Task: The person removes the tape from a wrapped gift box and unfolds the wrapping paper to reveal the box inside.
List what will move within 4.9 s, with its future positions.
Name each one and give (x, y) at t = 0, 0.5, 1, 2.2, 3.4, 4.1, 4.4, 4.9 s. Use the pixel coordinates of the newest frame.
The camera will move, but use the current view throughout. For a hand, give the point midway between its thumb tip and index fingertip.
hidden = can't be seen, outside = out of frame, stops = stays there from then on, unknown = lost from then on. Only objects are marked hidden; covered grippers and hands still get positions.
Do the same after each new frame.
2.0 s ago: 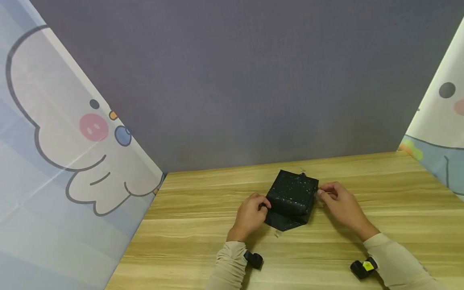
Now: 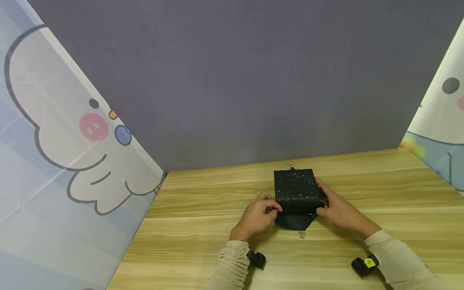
black speckled wrapping paper: (298, 197) (299, 198) (300, 198) (296, 197) (288, 198) (282, 199) stops
left hand: (281, 215) (284, 206) (286, 205) (281, 199) (253, 185) (234, 187) (241, 199) (256, 210)

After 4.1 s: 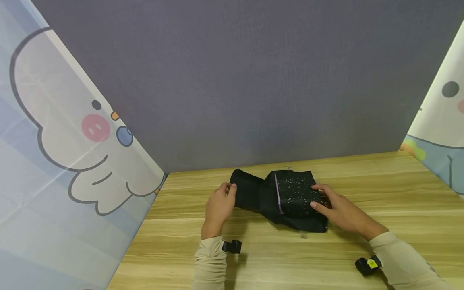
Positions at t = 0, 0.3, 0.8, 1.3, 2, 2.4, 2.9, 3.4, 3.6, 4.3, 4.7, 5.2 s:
black speckled wrapping paper: (283, 201) (280, 201) (279, 202) (279, 203) (279, 204) (279, 204) (282, 202) (289, 204) (294, 204) (300, 204) stops
left hand: (235, 188) (241, 200) (257, 212) (268, 213) (275, 212) stops
right hand: (316, 197) (316, 197) (316, 196) (316, 197) (312, 198) (316, 197) (329, 196) (350, 191) (360, 185) (372, 187) (367, 204) (355, 214)

